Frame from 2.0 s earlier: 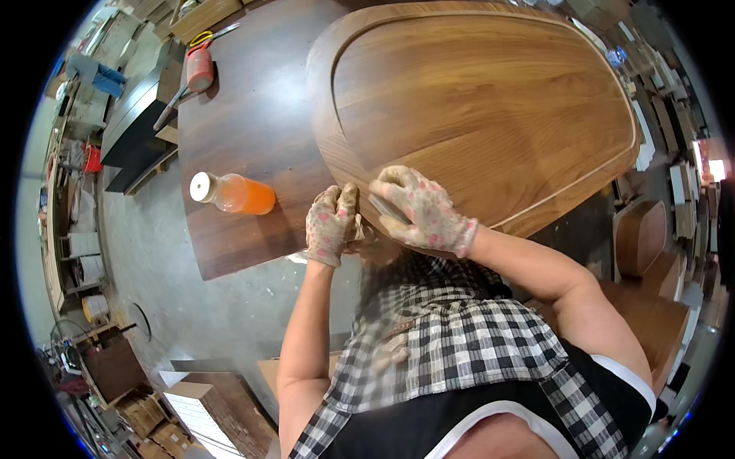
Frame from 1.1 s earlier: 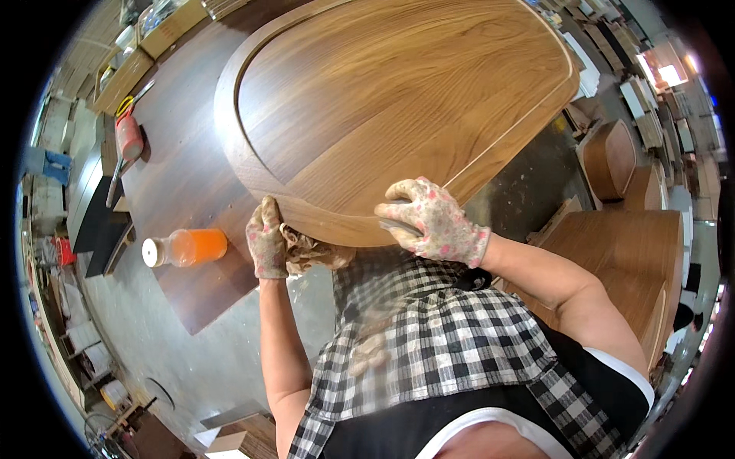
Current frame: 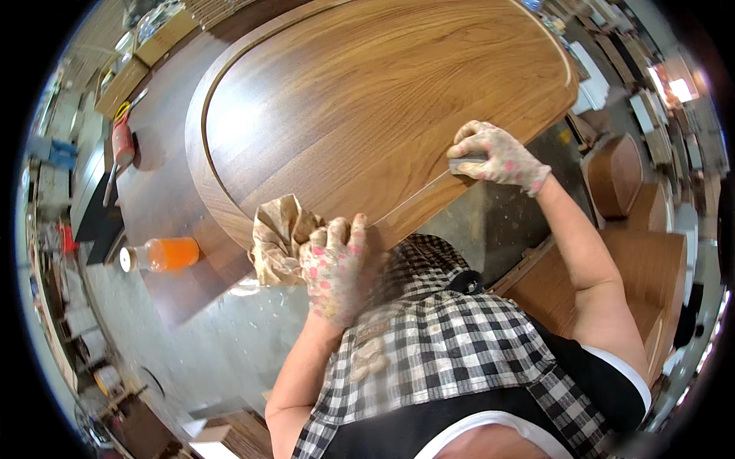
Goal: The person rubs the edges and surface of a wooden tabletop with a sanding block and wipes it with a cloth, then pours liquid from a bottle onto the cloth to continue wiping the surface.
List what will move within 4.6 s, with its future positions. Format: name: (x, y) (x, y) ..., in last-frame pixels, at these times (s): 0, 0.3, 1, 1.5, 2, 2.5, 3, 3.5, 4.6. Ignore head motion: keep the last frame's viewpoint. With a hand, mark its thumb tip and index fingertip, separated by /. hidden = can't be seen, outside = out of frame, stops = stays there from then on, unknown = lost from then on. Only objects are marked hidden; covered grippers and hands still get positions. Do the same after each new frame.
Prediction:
gray sanding block: (466, 164) (397, 217) (479, 160) (445, 166) (329, 112) (504, 117) (436, 186) (522, 126) (485, 156)
stained beige cloth: (281, 238) (274, 239) (279, 242) (377, 268) (460, 188) (423, 225) (407, 250) (408, 250) (487, 193)
left hand: (381, 259)/(362, 225) (370, 266)/(352, 234) (355, 242)/(353, 235) (355, 277)/(342, 276) (430, 170)/(432, 178) (360, 237)/(368, 234) (340, 270)/(340, 264) (347, 271)/(345, 265) (450, 195)/(439, 196)
right hand: (459, 173)/(455, 160) (399, 234)/(377, 219) (482, 175)/(460, 164) (446, 176)/(424, 164) (318, 134)/(301, 118) (503, 127)/(490, 122) (439, 194)/(428, 187) (520, 134)/(510, 126) (491, 160)/(478, 152)

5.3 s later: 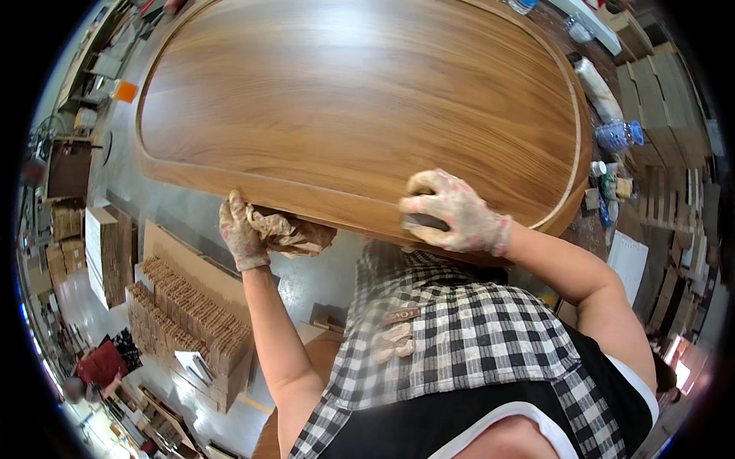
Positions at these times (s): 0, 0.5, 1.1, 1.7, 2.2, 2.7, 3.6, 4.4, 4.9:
gray sanding block: (426, 221) (463, 224) (503, 238) (476, 248) (509, 257) (552, 221) (561, 92) (507, 33) (575, 168)
stained beige cloth: (289, 233) (299, 244) (396, 258) (383, 267) (377, 272) (382, 275) (503, 213) (494, 230) (500, 212)
left hand: (231, 193)/(240, 191) (254, 202)/(254, 207) (470, 258)/(468, 213) (447, 270)/(445, 207) (438, 282)/(440, 241) (445, 285)/(439, 245) (578, 228)/(568, 223) (572, 237)/(562, 233) (578, 220)/(566, 221)
right hand: (416, 230)/(409, 214) (453, 236)/(445, 217) (499, 245)/(494, 229) (477, 259)/(474, 246) (511, 262)/(509, 251) (552, 213)/(554, 200) (560, 95)/(563, 85) (506, 40)/(505, 26) (576, 177)/(582, 168)

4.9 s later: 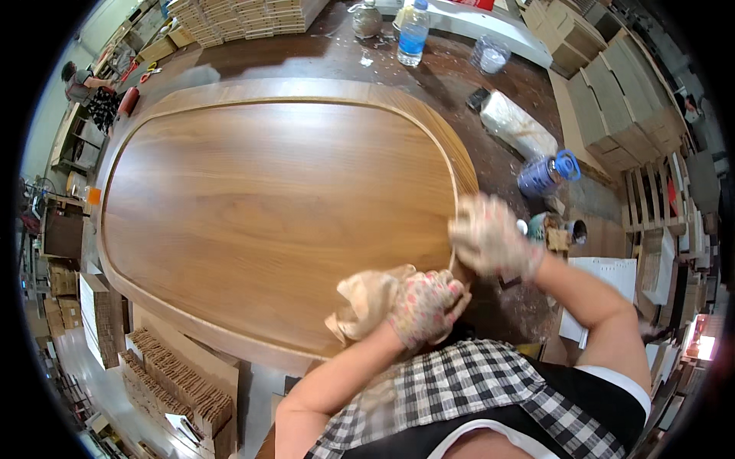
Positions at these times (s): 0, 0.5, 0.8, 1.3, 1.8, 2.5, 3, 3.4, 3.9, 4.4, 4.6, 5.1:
gray sanding block: (458, 239) (451, 254) (411, 343) (423, 291) (433, 142) (438, 138) (435, 142) (439, 140) (438, 152) (431, 311) (375, 336) (351, 341)
stained beige cloth: (365, 302) (322, 342) (322, 341) (369, 350) (421, 249) (368, 310) (338, 358) (335, 362) (312, 361) (321, 361) (360, 375) (365, 364)
left hand: (463, 295)/(449, 298) (397, 338)/(392, 343) (387, 333)/(385, 339) (355, 337)/(356, 346) (446, 290)/(460, 253) (393, 349)/(407, 322) (373, 360)/(366, 349) (401, 352)/(396, 329) (362, 354)/(363, 352) (365, 357)/(363, 359) (347, 365)/(347, 365) (339, 345)/(344, 350)
right hand: (461, 248)/(467, 237) (446, 276)/(448, 265) (407, 354)/(404, 338) (429, 306)/(430, 296) (427, 139)/(417, 128) (440, 136)/(433, 111) (437, 129)/(427, 122) (438, 128)/(429, 122) (432, 148)/(423, 137) (426, 321)/(414, 311) (372, 345)/(359, 331) (346, 346)/(335, 332)

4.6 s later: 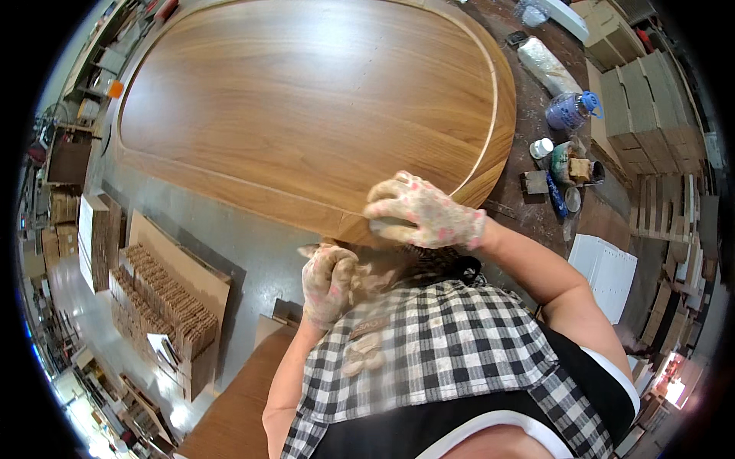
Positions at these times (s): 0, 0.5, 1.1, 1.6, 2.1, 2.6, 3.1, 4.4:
gray sanding block: (388, 225) (360, 227) (411, 226) (357, 223) (455, 207) (431, 215) (424, 220) (486, 130)
stained beige cloth: (363, 273) (369, 268) (368, 278) (356, 287) (369, 281) (365, 273) (354, 263) (317, 252)
left hand: (351, 257)/(349, 260) (343, 239)/(347, 249) (345, 235)/(357, 248) (347, 256)/(351, 261) (361, 277)/(358, 268) (353, 244)/(351, 237) (343, 241)/(341, 235) (386, 258)/(390, 223)
right hand: (383, 236)/(371, 216) (353, 233)/(343, 212) (397, 233)/(389, 217) (346, 227)/(342, 212) (449, 210)/(448, 196) (423, 216)/(427, 205) (415, 223)/(422, 212) (481, 132)/(485, 117)

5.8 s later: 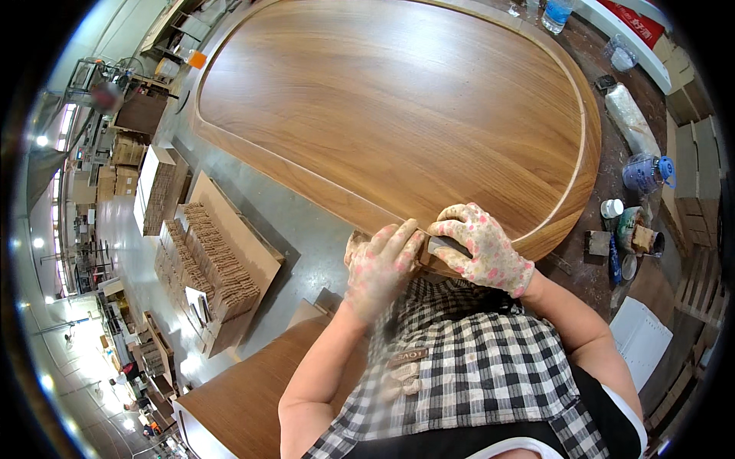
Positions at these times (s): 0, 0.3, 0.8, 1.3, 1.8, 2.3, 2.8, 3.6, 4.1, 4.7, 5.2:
gray sanding block: (447, 246) (396, 222) (349, 192) (304, 173) (225, 135) (239, 148) (249, 150) (218, 129) (280, 162) (434, 247) (506, 264)
stained beige cloth: (359, 247) (369, 249) (332, 225) (298, 219) (253, 191) (255, 192) (231, 184) (206, 179) (194, 163) (242, 169) (242, 173)
left hand: (405, 259)/(418, 234) (371, 248)/(367, 227) (344, 226)/(342, 211) (289, 207)/(284, 202) (249, 167)/(255, 172) (257, 170)/(261, 177) (222, 153)/(229, 169) (213, 167)/(219, 171) (200, 164)/(202, 155) (252, 161)/(267, 137) (253, 151)/(262, 134)
right hand: (439, 253)/(434, 231) (385, 223)/(385, 205) (343, 196)/(339, 177) (302, 178)/(295, 160) (221, 138)/(223, 128) (239, 161)/(232, 142) (247, 162)/(241, 145) (216, 137)/(217, 127) (277, 155)/(287, 150) (437, 235)/(451, 238) (507, 251)/(520, 253)

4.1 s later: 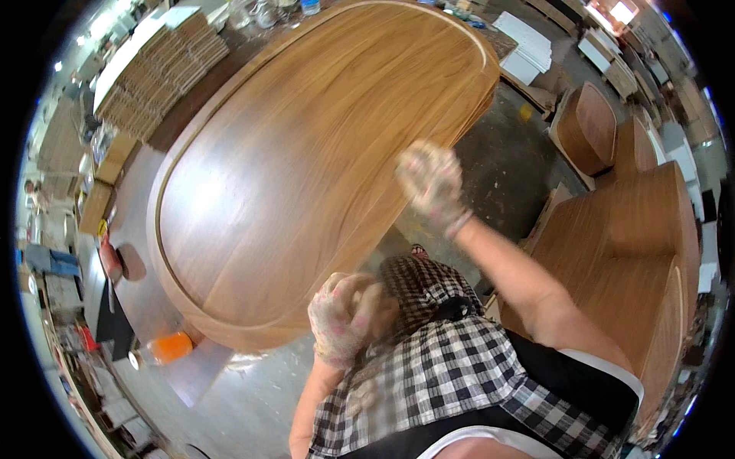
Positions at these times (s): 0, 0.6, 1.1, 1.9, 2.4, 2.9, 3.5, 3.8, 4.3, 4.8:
gray sanding block: (412, 172) (482, 85) (486, 61) (474, 92) (435, 143) (425, 161) (474, 46) (474, 44) (445, 21) (338, 10)
stained beige cloth: (379, 312) (397, 247) (399, 253) (395, 256) (406, 236) (388, 264) (481, 108) (482, 107) (494, 104) (479, 111)
left hand: (383, 301)/(375, 285) (389, 232)/(366, 204) (369, 239)/(362, 206) (369, 240)/(359, 216) (382, 227)/(370, 206) (342, 238)/(347, 231) (482, 93)/(468, 79) (484, 98)/(465, 86) (503, 101)/(486, 100) (496, 108)/(488, 110)
right hand: (403, 176)/(402, 161) (475, 81)/(477, 75) (479, 58)/(480, 52) (466, 93)/(468, 80) (430, 155)/(428, 139) (422, 177)/(414, 165) (467, 46)/(467, 38) (465, 45)/(466, 37) (438, 23)/(435, 19) (334, 13)/(328, 13)

